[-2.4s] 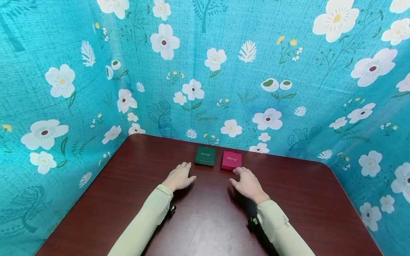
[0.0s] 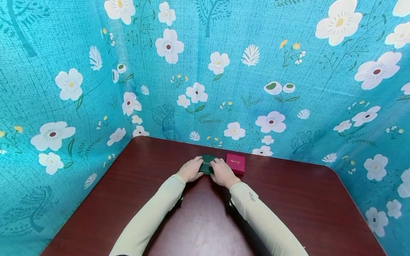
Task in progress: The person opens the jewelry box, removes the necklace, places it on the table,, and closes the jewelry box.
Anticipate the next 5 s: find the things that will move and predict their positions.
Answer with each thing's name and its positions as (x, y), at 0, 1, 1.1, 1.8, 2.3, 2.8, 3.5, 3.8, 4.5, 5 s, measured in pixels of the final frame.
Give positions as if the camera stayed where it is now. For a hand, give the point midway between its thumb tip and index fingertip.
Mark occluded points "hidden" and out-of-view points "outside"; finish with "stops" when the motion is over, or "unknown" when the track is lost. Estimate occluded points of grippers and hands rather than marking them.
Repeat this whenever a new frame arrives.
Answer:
green jewelry box lid: (207, 163) (205, 171) (205, 172) (205, 176) (206, 179) (211, 183) (219, 188) (222, 191) (228, 192) (229, 194)
left hand: (207, 168) (205, 173) (205, 174) (204, 177) (205, 179) (210, 183) (217, 189) (220, 191) (223, 191) (223, 195)
right hand: (214, 171) (213, 179) (213, 179) (212, 178) (214, 180) (220, 184) (226, 190) (230, 192) (235, 194) (235, 196)

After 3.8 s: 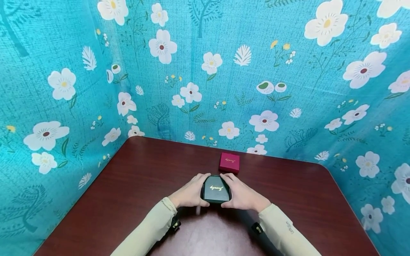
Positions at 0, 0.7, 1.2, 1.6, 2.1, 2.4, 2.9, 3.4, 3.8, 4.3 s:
green jewelry box lid: (216, 188) (221, 190) (222, 192) (223, 191) (225, 191) (224, 191) (223, 190) (223, 189) (224, 189) (225, 185)
right hand: (224, 190) (229, 191) (229, 193) (231, 193) (232, 193) (231, 193) (231, 193) (230, 192) (231, 192) (232, 188)

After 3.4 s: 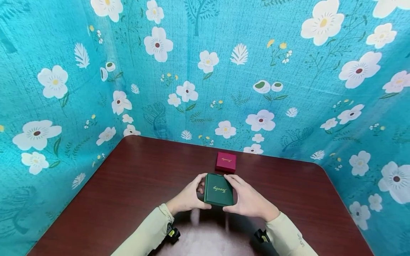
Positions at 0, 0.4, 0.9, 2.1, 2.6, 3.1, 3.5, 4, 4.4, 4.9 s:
green jewelry box lid: (219, 189) (220, 188) (221, 185) (253, 191) (260, 195) (261, 198) (254, 198) (249, 199) (245, 199) (243, 199)
green jewelry box base: (206, 191) (207, 191) (205, 190) (198, 188) (192, 188) (189, 190) stops
black foam insert: hidden hidden hidden (199, 187) (193, 187) (190, 189) stops
thin silver necklace: hidden hidden hidden (198, 181) (192, 181) (189, 183) stops
left hand: (215, 190) (216, 190) (213, 188) (195, 187) (190, 187) (188, 189) stops
right hand: (226, 192) (227, 192) (228, 188) (259, 194) (268, 198) (268, 200) (261, 201) (256, 201) (252, 202) (250, 202)

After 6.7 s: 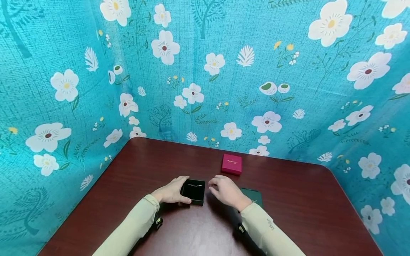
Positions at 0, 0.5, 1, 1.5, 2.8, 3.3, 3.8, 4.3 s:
right hand: (212, 188) (205, 187) (203, 189) (204, 192) (202, 185) (203, 185) stops

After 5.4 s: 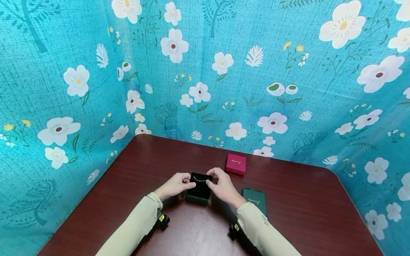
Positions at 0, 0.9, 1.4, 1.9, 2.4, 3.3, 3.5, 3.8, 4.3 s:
thin silver necklace: (201, 181) (199, 180) (200, 179) (200, 179) (201, 175) (203, 174) stops

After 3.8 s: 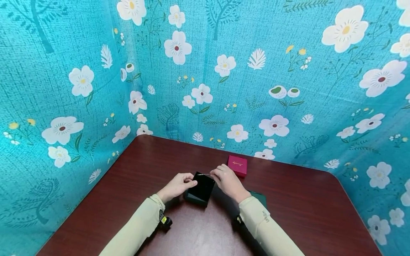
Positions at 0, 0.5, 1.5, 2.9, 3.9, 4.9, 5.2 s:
thin silver necklace: (204, 174) (205, 174) (205, 174) (206, 171) (209, 171) (216, 178) (216, 175)
right hand: (213, 177) (213, 177) (214, 177) (215, 168) (221, 166) (226, 165) (227, 165)

